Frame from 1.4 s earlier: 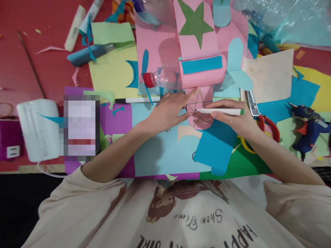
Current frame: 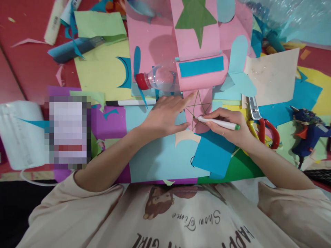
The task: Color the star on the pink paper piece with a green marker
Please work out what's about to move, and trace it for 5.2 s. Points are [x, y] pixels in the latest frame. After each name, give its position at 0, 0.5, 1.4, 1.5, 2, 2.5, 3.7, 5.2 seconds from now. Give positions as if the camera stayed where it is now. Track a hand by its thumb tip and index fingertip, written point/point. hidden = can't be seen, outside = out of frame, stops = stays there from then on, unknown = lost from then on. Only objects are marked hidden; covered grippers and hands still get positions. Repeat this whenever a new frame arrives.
white marker with green tip: [218, 123] [219, 128] [218, 130] [218, 131] [219, 123] [219, 126] [219, 126] [223, 123]
right hand: [205, 124]/[204, 122] [205, 130]/[203, 129] [204, 132]/[203, 132] [204, 135]/[203, 133] [207, 123]/[205, 122] [206, 127]/[204, 125] [207, 127]/[204, 125] [209, 123]/[208, 123]

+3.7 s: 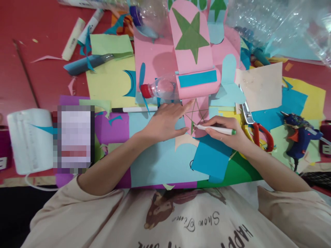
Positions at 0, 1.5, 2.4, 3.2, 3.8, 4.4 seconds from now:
right hand: [205, 131]/[202, 129] [207, 127]/[206, 127] [206, 130]/[205, 132] [206, 129]/[206, 132] [206, 128]/[207, 131] [208, 126]/[208, 129]

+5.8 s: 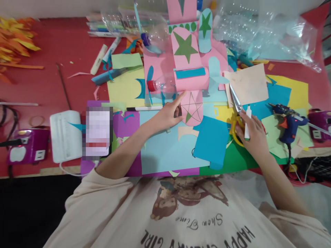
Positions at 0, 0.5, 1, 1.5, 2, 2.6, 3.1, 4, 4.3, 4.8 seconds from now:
white marker with green tip: [248, 123] [239, 132] [208, 112] [212, 108] [208, 109] [206, 111] [206, 114] [206, 113] [207, 114] [206, 110]
pink paper and bottle airplane with stars: [188, 77] [189, 82] [188, 84] stops
left hand: [182, 118]/[186, 92] [184, 119]/[187, 98] [184, 120]/[187, 100] stops
right hand: [236, 128]/[238, 114] [235, 138]/[221, 127] [196, 110]/[196, 111] [200, 103]/[200, 106] [197, 108]/[196, 108] [196, 111]/[196, 110] [194, 115]/[196, 116] [195, 113]/[196, 114] [195, 114]/[196, 115] [196, 109]/[197, 110]

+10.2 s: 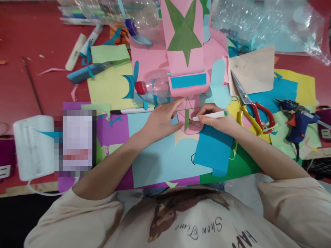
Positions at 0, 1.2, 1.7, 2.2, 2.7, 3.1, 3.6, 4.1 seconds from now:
white marker with green tip: [209, 116] [210, 116] [209, 112] [210, 115] [210, 109] stops
right hand: [195, 118]/[201, 119] [197, 118]/[201, 120] [196, 112]/[196, 113] [197, 117]/[200, 120] [197, 107]/[198, 110] [197, 108]/[199, 111] [198, 111]/[200, 115] [198, 112]/[200, 115]

